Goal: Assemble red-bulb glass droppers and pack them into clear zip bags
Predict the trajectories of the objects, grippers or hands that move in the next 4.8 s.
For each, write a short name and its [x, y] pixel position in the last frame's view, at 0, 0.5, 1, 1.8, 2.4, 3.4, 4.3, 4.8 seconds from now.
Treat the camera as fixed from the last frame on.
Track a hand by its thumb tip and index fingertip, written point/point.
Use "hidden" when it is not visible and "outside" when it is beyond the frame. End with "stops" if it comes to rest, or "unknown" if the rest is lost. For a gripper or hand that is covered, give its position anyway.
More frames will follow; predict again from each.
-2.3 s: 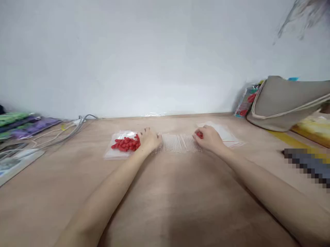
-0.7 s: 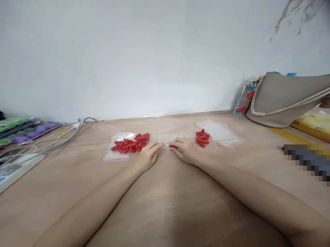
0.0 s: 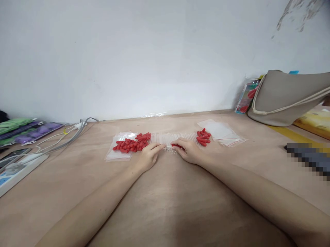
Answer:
red rubber bulb: [175, 145] [176, 147] [176, 149] [176, 149] [176, 151] [178, 152] [180, 149] [177, 151]
clear glass dropper tube: [166, 146] [167, 147] [167, 149] [167, 150] [167, 151] stops
left hand: [158, 150]/[167, 146] [159, 151]/[168, 147] [159, 153]/[169, 149] [159, 152]/[167, 149] [162, 153]/[170, 151] [168, 155]/[169, 154] stops
right hand: [174, 148]/[170, 146] [174, 149]/[171, 148] [174, 151]/[171, 151] [173, 151]/[172, 152] [172, 154]/[172, 153] [177, 156]/[174, 155] [178, 152]/[176, 151] [175, 153]/[170, 152]

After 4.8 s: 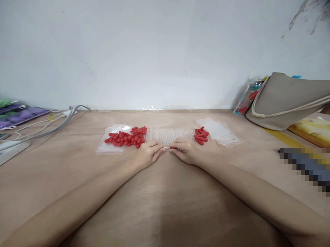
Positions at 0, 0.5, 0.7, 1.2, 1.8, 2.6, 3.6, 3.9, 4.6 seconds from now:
red rubber bulb: [174, 148] [176, 148] [176, 149] [175, 150] [177, 146] [176, 145] [194, 123] [187, 129] [187, 129]
clear glass dropper tube: [166, 148] [166, 148] [167, 149] [166, 149] [167, 147] [166, 147] [194, 135] [190, 139] [190, 139]
left hand: [164, 149]/[165, 148] [163, 151]/[165, 149] [163, 151]/[164, 151] [162, 151]/[165, 151] [165, 149]/[167, 147] [164, 147]/[164, 147] [159, 143]/[160, 140] [161, 145]/[161, 144] [179, 134]/[175, 132]
right hand: [172, 150]/[166, 148] [174, 151]/[172, 149] [174, 151]/[173, 151] [175, 150]/[177, 153] [172, 149]/[171, 148] [176, 150]/[173, 145] [190, 118]/[190, 121] [186, 124]/[187, 124] [200, 137]/[198, 137]

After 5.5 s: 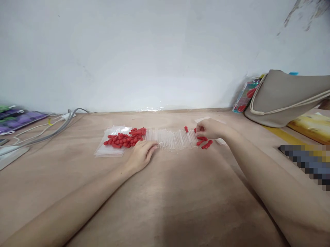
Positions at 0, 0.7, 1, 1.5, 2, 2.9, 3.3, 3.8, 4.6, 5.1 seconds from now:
red rubber bulb: hidden hidden [205, 140] [196, 127] [174, 147] [174, 152] [175, 153] [181, 149] [180, 147] [187, 134]
clear glass dropper tube: [158, 144] [159, 146] [160, 146] [161, 147] [161, 148] [165, 152] [167, 152] [169, 150] [169, 151] [184, 143]
red rubber bulb: [200, 143] [203, 145] [203, 144] [198, 151] stops
red rubber bulb: [207, 145] [212, 153] [210, 158] stops
left hand: [155, 147]/[157, 146] [158, 149]/[159, 147] [158, 149]/[159, 148] [158, 149]/[159, 148] [158, 149]/[160, 148] [161, 154]/[167, 152] [162, 155]/[169, 153] [162, 154]/[165, 151] stops
right hand: [199, 135]/[200, 136] [207, 147]/[205, 146] [207, 146]/[204, 146] [196, 130]/[192, 125] [176, 152]/[172, 143] [171, 155]/[169, 154] [172, 156]/[170, 155] [179, 151]/[179, 151] [177, 151]/[175, 149] unknown

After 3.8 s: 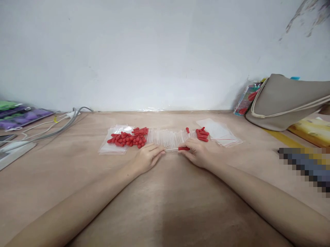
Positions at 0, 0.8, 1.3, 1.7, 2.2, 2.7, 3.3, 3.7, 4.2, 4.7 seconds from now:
red rubber bulb: [183, 149] [182, 147] [188, 135] [191, 129] stops
clear glass dropper tube: [171, 150] [171, 150] [186, 143] [193, 139] stops
red rubber bulb: [199, 152] [199, 152] [199, 152] [199, 152] [197, 151] [198, 147] [181, 144] [178, 148] [178, 150] [177, 154]
clear glass dropper tube: hidden hidden hidden hidden hidden [183, 146] [168, 142] [167, 149] [169, 151] [168, 154]
left hand: [164, 153]/[167, 150] [165, 155]/[169, 152] [165, 153]/[168, 150] [165, 153]/[167, 151] [179, 139]/[175, 139] [187, 136]/[179, 135] [162, 146]/[165, 144] [160, 151]/[164, 149] [158, 153]/[166, 151] [157, 154]/[167, 153]

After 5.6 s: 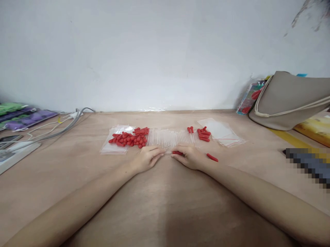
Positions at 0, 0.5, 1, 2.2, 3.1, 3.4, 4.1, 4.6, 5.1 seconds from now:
red rubber bulb: [177, 153] [178, 152] [198, 115] [193, 129] stops
clear glass dropper tube: [168, 153] [168, 153] [199, 128] [196, 139] stops
red rubber bulb: [212, 158] [212, 158] [212, 158] [213, 159] [205, 151] [191, 145] [182, 147] [179, 150] [180, 152]
clear glass dropper tube: hidden hidden hidden [175, 146] [176, 149] [173, 154] [165, 145] [170, 151] [171, 152]
left hand: [162, 155]/[167, 152] [165, 155]/[170, 153] [168, 155]/[171, 149] [182, 153]/[179, 140] [181, 158]/[181, 152] [174, 161]/[171, 159] [162, 149]/[163, 149] [166, 153]/[170, 151] [166, 154]/[173, 152]
right hand: [173, 155]/[171, 155] [174, 156]/[169, 154] [192, 110]/[195, 112] [208, 161]/[214, 157] [199, 150]/[205, 149] [187, 145]/[192, 145] [181, 148]/[178, 147] [178, 153]/[174, 152] [178, 154]/[176, 155]

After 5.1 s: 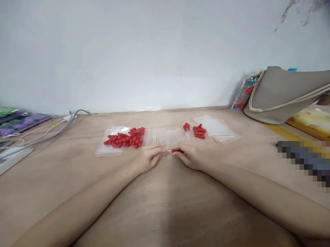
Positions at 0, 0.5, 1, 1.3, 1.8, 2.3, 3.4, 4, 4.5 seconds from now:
red rubber bulb: [176, 150] [176, 153] [177, 152] [176, 153] [183, 120] [190, 124] stops
clear glass dropper tube: [167, 151] [167, 153] [167, 152] [167, 152] [180, 138] [193, 135] stops
red rubber bulb: hidden hidden hidden hidden hidden hidden [198, 119] [182, 123] [174, 151]
clear glass dropper tube: hidden hidden hidden hidden hidden hidden hidden [164, 139] [163, 150]
left hand: [162, 153]/[169, 151] [165, 155]/[169, 152] [165, 154]/[167, 152] [165, 155]/[167, 152] [167, 157]/[168, 147] [165, 156]/[167, 156] [173, 137]/[166, 136] [166, 129]/[162, 132] [158, 152]/[159, 152]
right hand: [174, 153]/[172, 154] [173, 155]/[172, 155] [174, 154]/[174, 155] [173, 155]/[173, 155] [181, 124]/[180, 120] [188, 124]/[189, 122] [196, 113]/[198, 120] [177, 120]/[180, 123] [175, 154]/[169, 150]

